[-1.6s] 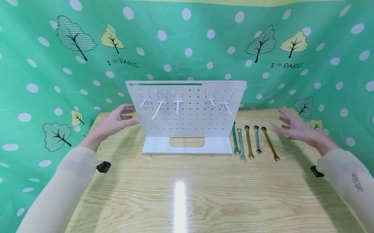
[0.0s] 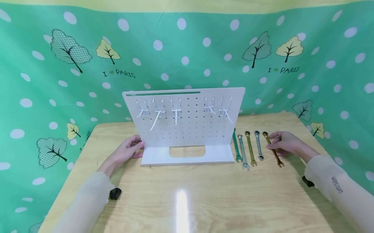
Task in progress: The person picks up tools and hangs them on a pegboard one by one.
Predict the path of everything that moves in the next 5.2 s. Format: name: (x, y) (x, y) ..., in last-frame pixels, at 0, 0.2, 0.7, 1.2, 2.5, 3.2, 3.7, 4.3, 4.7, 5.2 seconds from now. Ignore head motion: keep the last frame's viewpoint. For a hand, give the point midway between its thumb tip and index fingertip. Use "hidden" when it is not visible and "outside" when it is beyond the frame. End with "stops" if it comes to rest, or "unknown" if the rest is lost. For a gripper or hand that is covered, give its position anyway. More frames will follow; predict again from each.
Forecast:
dark gold combination wrench: (273, 149) (272, 149) (272, 150) (272, 151) (267, 149) (239, 144) (234, 143) (232, 140) (230, 138) (226, 134)
left hand: (141, 143) (141, 142) (141, 138) (139, 132) (139, 132) (139, 134) stops
right hand: (267, 142) (268, 142) (267, 144) (267, 146) (261, 143) (235, 142) (232, 144) (230, 141) (228, 139) (225, 134)

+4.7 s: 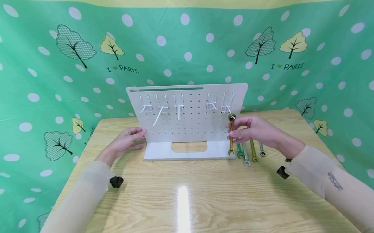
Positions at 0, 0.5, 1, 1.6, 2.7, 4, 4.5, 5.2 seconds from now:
dark gold combination wrench: (231, 135) (227, 131) (222, 126) (223, 124) (220, 118) stops
right hand: (229, 135) (227, 130) (225, 125) (223, 123) (251, 119) (258, 135) (257, 136) (256, 138)

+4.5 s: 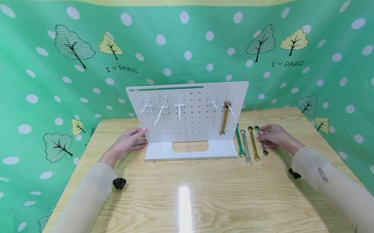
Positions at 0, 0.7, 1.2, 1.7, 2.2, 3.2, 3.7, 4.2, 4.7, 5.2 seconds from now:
short silver double-ring wrench: (261, 140) (262, 141) (262, 140) (262, 130) (246, 133) (213, 141) (215, 125) (214, 126) (213, 123) (212, 120)
right hand: (258, 134) (257, 136) (258, 134) (259, 122) (244, 127) (211, 136) (214, 119) (213, 119) (212, 118) (211, 115)

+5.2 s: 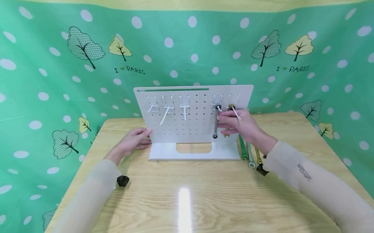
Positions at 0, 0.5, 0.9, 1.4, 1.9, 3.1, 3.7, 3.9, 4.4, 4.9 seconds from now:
yellow gold combination wrench: (258, 154) (258, 154) (258, 154) (258, 154) (258, 154) (256, 147) (261, 148) (264, 147) (269, 147) (269, 148)
right hand: (216, 117) (216, 117) (223, 116) (247, 115) (256, 125) (251, 142) (251, 142) (253, 142) stops

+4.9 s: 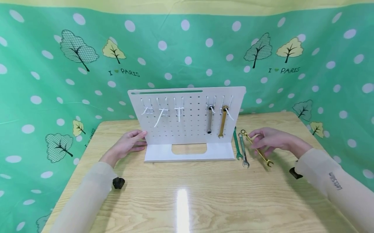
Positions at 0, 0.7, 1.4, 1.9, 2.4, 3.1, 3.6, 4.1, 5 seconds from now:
yellow gold combination wrench: (257, 148) (226, 153) (191, 141) (188, 138) (188, 137) (182, 132) (181, 128) (181, 126) (182, 125)
right hand: (249, 144) (217, 151) (183, 140) (182, 137) (182, 135) (179, 131) (177, 128) (176, 126) (182, 141)

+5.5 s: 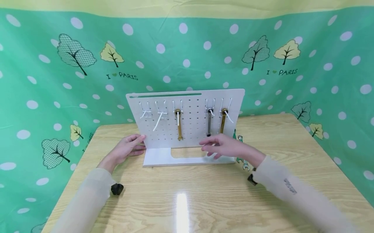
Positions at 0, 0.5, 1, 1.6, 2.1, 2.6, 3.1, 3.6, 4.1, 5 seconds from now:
silver combination wrench: (244, 159) (244, 159) (244, 159) (243, 153) (246, 153) (246, 152) (252, 151) (250, 154) (233, 156) (189, 150)
right hand: (200, 147) (242, 137) (245, 140) (240, 145) (242, 145) (241, 146) (244, 146) (242, 149) (228, 157) (183, 151)

